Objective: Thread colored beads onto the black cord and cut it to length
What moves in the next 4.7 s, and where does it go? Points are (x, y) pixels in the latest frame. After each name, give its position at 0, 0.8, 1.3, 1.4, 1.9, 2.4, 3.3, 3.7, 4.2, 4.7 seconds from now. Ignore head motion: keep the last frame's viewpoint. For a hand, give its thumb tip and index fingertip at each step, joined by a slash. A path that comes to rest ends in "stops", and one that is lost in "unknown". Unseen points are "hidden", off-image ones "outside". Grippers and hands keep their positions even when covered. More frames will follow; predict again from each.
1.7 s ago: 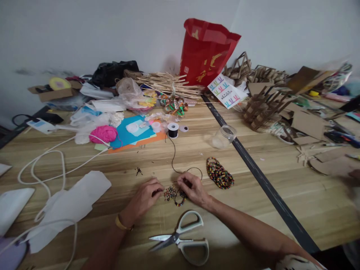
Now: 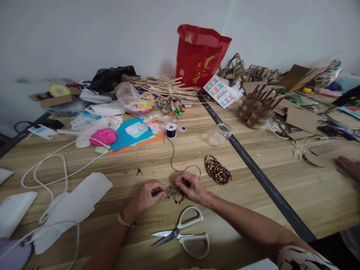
black cord with colored beads: (181, 201) (197, 180) stops
left hand: (164, 191)/(165, 194) (169, 196)/(166, 195) stops
right hand: (176, 183)/(177, 186) (174, 195)/(174, 197) stops

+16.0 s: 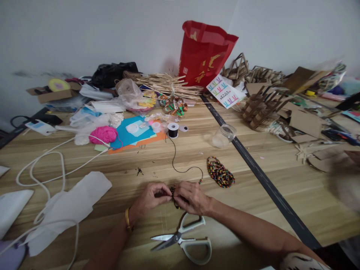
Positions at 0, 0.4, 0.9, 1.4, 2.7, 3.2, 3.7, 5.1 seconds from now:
black cord with colored beads: (201, 181) (201, 181) (201, 181) (200, 181) (200, 181) (200, 181) (200, 181) (185, 197)
left hand: (171, 199)/(170, 198) (171, 199)/(170, 198) (171, 199)/(170, 198) (172, 198)/(170, 197) (171, 198)/(171, 198) (173, 199)/(171, 201) (170, 193)/(168, 196) (167, 209)/(166, 207)
right hand: (175, 198)/(175, 200) (176, 198)/(176, 200) (176, 199)/(175, 200) (176, 197)/(177, 198) (174, 201)/(174, 200) (173, 203)/(175, 201) (175, 201)/(175, 200) (189, 177)/(191, 183)

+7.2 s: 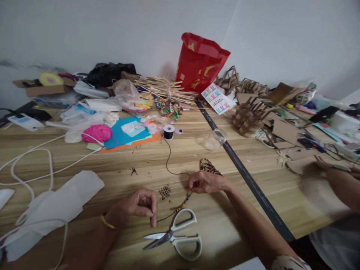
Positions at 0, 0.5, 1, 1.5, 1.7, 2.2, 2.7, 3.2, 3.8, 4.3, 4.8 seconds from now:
black cord with colored beads: (186, 200) (189, 196) (190, 195) (187, 190) stops
left hand: (154, 216)/(153, 213) (155, 206)/(153, 204) (155, 203)/(154, 202) stops
right hand: (194, 191)/(191, 193) (190, 176)/(192, 177) (190, 172)/(192, 174) (192, 161)/(192, 161) (191, 162)/(189, 164) (196, 167)/(192, 168) (191, 174)/(189, 175) (192, 174)/(191, 178) (195, 170)/(187, 167) (191, 176)/(190, 178) (193, 180)/(194, 183)

